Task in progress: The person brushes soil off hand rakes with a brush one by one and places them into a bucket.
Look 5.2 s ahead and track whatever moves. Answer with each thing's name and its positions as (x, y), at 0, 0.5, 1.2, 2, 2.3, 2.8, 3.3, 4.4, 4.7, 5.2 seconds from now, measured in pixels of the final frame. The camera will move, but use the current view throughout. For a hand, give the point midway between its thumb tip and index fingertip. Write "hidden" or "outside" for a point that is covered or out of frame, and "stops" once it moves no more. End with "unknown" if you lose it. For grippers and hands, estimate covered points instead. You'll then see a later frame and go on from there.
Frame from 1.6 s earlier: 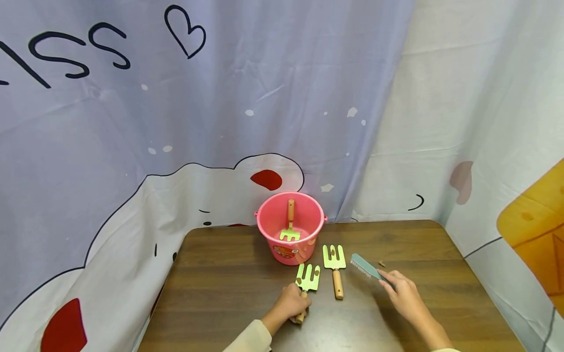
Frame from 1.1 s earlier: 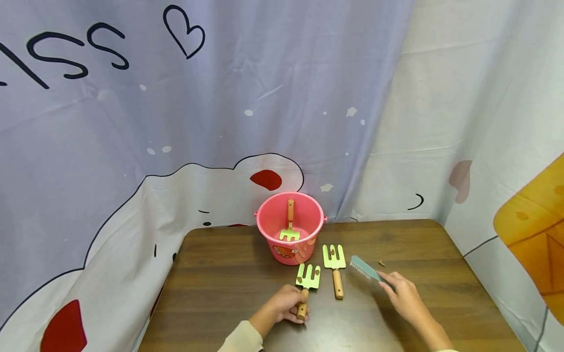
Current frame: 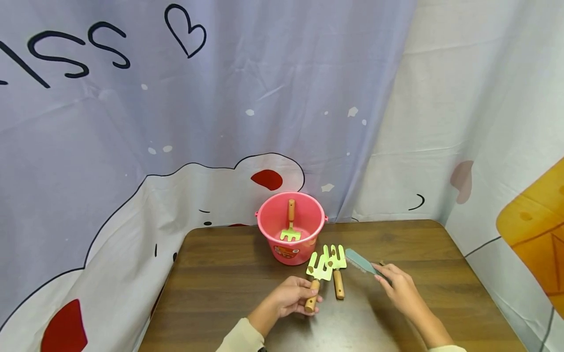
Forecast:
light green hand rake with wooden handle: (316, 280) (322, 272) (328, 268) (330, 268) stops
teal cleaning brush: (368, 267) (355, 263) (349, 261) (353, 250) (355, 246) (361, 240) (352, 258) (360, 248) (366, 244) (353, 260)
left hand: (317, 287) (323, 280) (329, 275) (330, 277) stops
right hand: (372, 269) (359, 265) (353, 260) (356, 250) (358, 246) (364, 242) (356, 258) (364, 248) (368, 246) (360, 263)

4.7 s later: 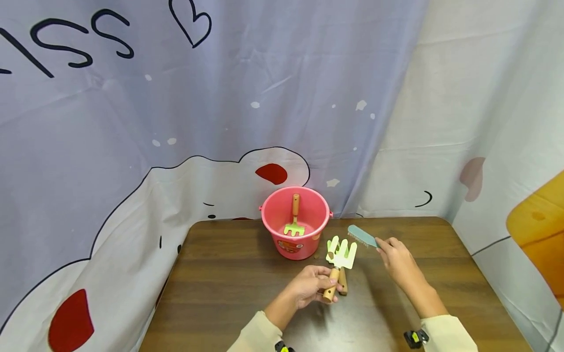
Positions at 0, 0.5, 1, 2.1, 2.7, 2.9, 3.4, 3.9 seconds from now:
teal cleaning brush: (371, 241) (358, 257) (356, 259) (360, 251) (355, 257) (355, 256) (357, 250) (363, 242)
right hand: (373, 243) (365, 260) (363, 261) (367, 254) (361, 258) (361, 256) (364, 251) (369, 244)

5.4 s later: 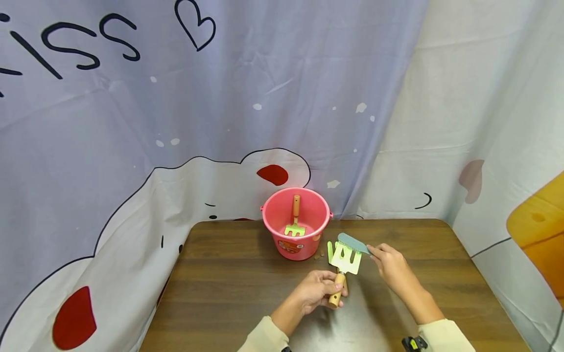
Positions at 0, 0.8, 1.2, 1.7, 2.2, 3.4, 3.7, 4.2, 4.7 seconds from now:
light green hand rake with wooden handle: (342, 273) (338, 270) (338, 272) (337, 274) (330, 272) (334, 271) (334, 271) (335, 273) (337, 275)
teal cleaning brush: (362, 247) (362, 254) (361, 254) (372, 245) (373, 249) (360, 259) (354, 265) (351, 263) (358, 249)
right hand: (367, 249) (369, 256) (367, 256) (377, 248) (378, 253) (367, 262) (361, 267) (358, 265) (364, 251)

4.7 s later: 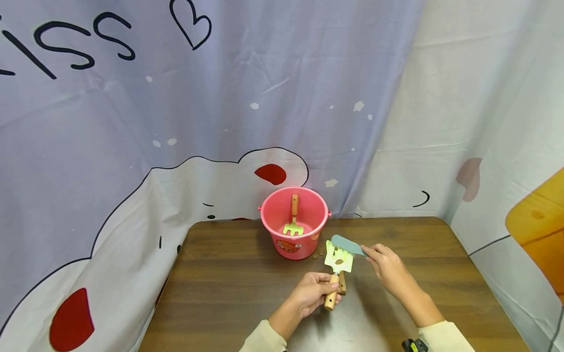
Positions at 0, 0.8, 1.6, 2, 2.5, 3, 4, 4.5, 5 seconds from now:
teal cleaning brush: (356, 248) (353, 254) (352, 251) (359, 242) (362, 240) (349, 261) (363, 241) (360, 249) (353, 257)
right hand: (362, 250) (361, 255) (358, 252) (364, 243) (368, 243) (358, 262) (367, 242) (368, 252) (359, 257)

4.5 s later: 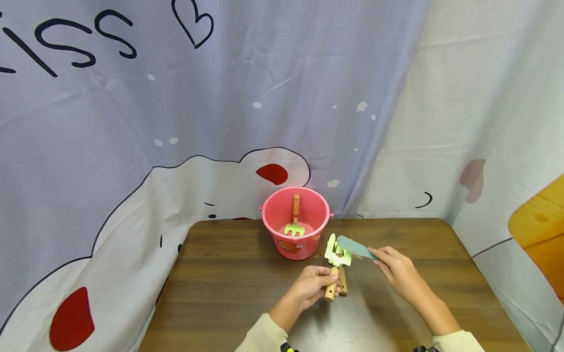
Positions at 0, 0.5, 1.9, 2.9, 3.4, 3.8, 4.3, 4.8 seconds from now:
light green hand rake with wooden handle: (336, 267) (336, 268) (337, 266) (338, 270) (336, 269) (331, 263) (314, 245) (294, 232)
teal cleaning brush: (362, 250) (355, 258) (354, 260) (362, 241) (367, 239) (374, 245) (376, 252) (376, 255)
left hand: (339, 274) (340, 274) (340, 272) (341, 276) (339, 276) (333, 269) (316, 253) (294, 235)
right hand: (370, 253) (361, 259) (360, 260) (366, 243) (372, 241) (378, 248) (381, 255) (382, 258)

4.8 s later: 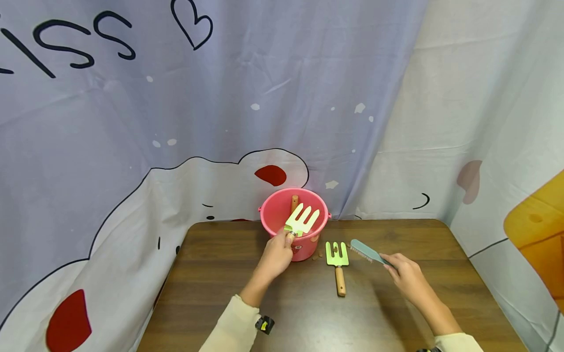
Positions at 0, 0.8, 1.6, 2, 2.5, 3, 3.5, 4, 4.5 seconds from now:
light green hand rake with wooden handle: (293, 233) (281, 222) (287, 219) (288, 221) (290, 223) (291, 222) (294, 220) stops
left hand: (292, 236) (279, 225) (287, 213) (288, 212) (288, 213) (290, 209) (290, 203) (292, 203) (296, 204)

